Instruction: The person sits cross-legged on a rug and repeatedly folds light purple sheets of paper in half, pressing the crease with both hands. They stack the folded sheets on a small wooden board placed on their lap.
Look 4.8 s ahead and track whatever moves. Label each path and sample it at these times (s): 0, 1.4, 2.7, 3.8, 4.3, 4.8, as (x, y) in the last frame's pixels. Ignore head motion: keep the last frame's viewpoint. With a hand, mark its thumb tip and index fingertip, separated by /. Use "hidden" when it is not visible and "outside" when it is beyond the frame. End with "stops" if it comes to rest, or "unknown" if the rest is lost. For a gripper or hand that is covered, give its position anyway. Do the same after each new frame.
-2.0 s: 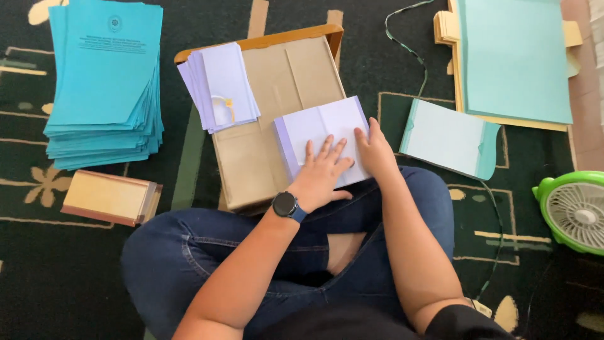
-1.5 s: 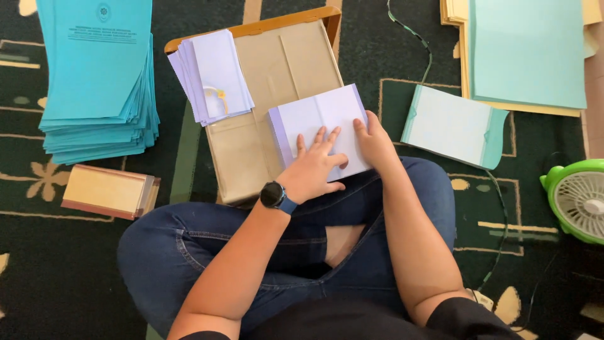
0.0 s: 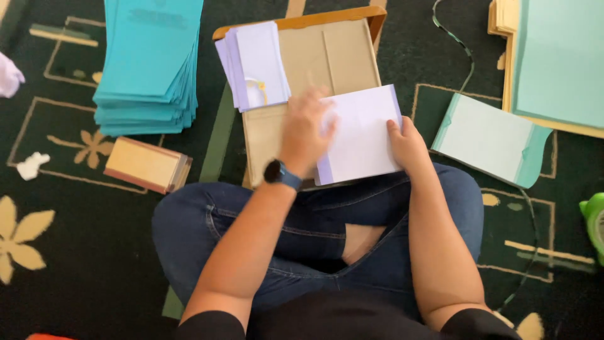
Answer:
light purple paper sheet: (357, 134) (349, 129) (340, 134) (335, 139) stops
left hand: (337, 118)/(334, 104) (355, 129)/(352, 122) (338, 144)/(331, 95) (340, 138)/(336, 113) (336, 138)/(334, 112) (328, 141)/(320, 113)
right hand: (391, 121)/(395, 120) (390, 125)/(360, 134) (373, 138)/(364, 128) (360, 127)/(346, 102) (346, 127)/(341, 100) (339, 130)/(350, 104)

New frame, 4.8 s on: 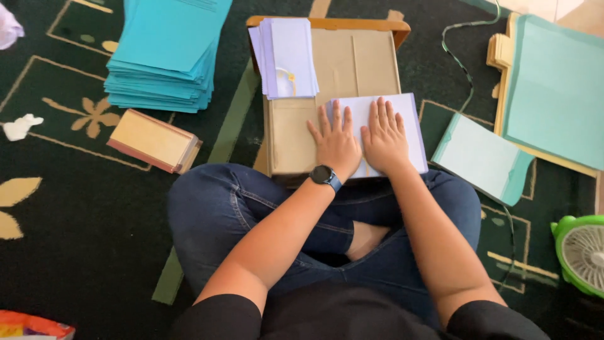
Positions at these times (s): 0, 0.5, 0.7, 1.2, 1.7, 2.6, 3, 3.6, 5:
light purple paper sheet: (359, 137) (359, 137) (357, 136) (359, 137) (356, 137) (356, 138) (356, 136) (354, 137) (288, 57)
light purple paper sheet: hidden hidden hidden hidden hidden hidden hidden (404, 117) (379, 131)
left hand: (351, 136)/(348, 109) (352, 136)/(349, 109) (351, 136)/(348, 109) (351, 135)/(348, 108) (351, 134)/(348, 108) (351, 134)/(342, 107) (351, 134)/(341, 107) (350, 135)/(329, 123) (384, 141)/(383, 121)
right hand: (362, 128)/(373, 105) (372, 122)/(390, 102) (372, 117)/(392, 99) (366, 113)/(376, 88) (361, 115)/(370, 92) (353, 110)/(366, 87) (363, 141)/(378, 118) (386, 135)/(388, 123) (388, 140)/(422, 123)

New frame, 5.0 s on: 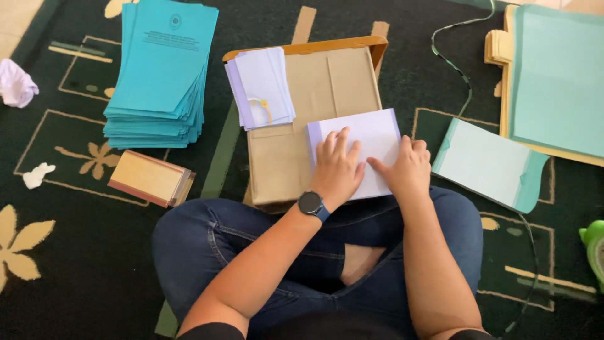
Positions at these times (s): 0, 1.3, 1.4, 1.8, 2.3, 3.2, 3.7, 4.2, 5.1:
light purple paper sheet: (357, 153) (335, 158) (334, 159) (332, 159) (333, 160) (334, 164) (343, 168) stops
left hand: (362, 163)/(358, 143) (341, 152)/(336, 127) (344, 154)/(339, 133) (339, 153)/(333, 129) (340, 152)/(334, 128) (341, 158)/(335, 132) (333, 156)/(334, 132) stops
right hand: (369, 161)/(406, 139) (367, 153)/(358, 155) (369, 152)/(360, 149) (368, 168)/(351, 146) (370, 168)/(351, 145) (346, 154)/(348, 127) (362, 163)/(354, 141) (361, 156)/(352, 132) (357, 157)/(352, 132)

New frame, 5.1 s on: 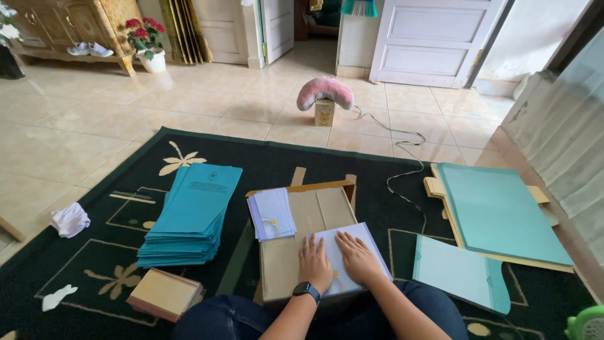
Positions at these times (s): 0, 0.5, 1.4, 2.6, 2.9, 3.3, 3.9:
light purple paper sheet: (330, 261) (331, 261) (327, 263) (329, 255) (330, 255) (269, 199) (272, 210)
left hand: (324, 254)/(323, 237) (324, 254)/(322, 237) (324, 254)/(321, 238) (361, 290)/(359, 278) (327, 259)/(338, 232) (278, 217)/(280, 203) (346, 263)/(344, 248)
right hand: (341, 251)/(336, 234) (341, 251)/(336, 235) (336, 257)/(334, 240) (376, 235)/(373, 232) (378, 236)/(373, 234) (378, 235)/(373, 237) (379, 250)/(382, 247)

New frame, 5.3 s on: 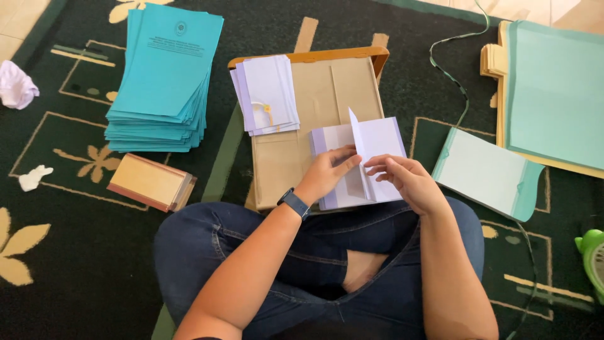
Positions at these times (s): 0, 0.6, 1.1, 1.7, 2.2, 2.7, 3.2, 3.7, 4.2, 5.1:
light purple paper sheet: (360, 156) (344, 159) (333, 166) (327, 170) (329, 172) (331, 170) (331, 172) (330, 171) (331, 170) (335, 170)
left hand: (363, 156)/(363, 152) (345, 165)/(330, 126) (345, 172)/(346, 146) (342, 165)/(340, 141) (340, 164)/(336, 141) (339, 163)/(334, 139) (336, 166)/(332, 141) (336, 165)/(331, 141) (335, 165)/(325, 140) (332, 166)/(321, 140)
right hand: (386, 158)/(368, 162) (370, 169)/(360, 161) (368, 168)/(359, 162) (368, 168)/(354, 142) (368, 169)/(353, 145) (363, 164)/(351, 140) (363, 156)/(381, 132) (360, 148)/(371, 122) (360, 167)/(363, 137) (349, 161)/(354, 133)

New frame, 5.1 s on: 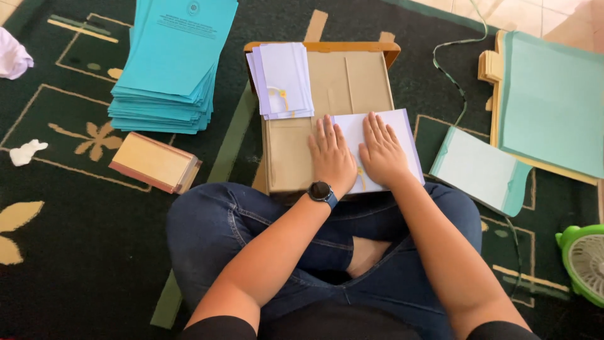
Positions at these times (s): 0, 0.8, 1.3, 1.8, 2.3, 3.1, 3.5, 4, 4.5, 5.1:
light purple paper sheet: (351, 153) (352, 151) (352, 148) (352, 146) (337, 67) (289, 76) stops
light purple paper sheet: hidden (411, 131) (411, 131) (411, 131) (411, 131) (382, 141) (378, 144) (389, 136) (390, 132) (374, 139)
left hand: (346, 150)/(337, 125) (370, 165)/(377, 149) (384, 191)/(394, 181) (374, 174)/(388, 168) (340, 96)/(348, 83) (387, 163)/(385, 142) (387, 167)/(377, 143) (386, 142)/(379, 138) (388, 134)/(381, 130) (367, 142)/(365, 140)
right hand: (361, 147)/(366, 121) (405, 143)/(416, 127) (399, 141)/(404, 126) (399, 141)/(406, 127) (402, 146)/(406, 132) (400, 141)/(405, 134) (402, 146)/(412, 140) (413, 150)/(391, 144) (407, 156)/(385, 150) (384, 152)/(378, 136)

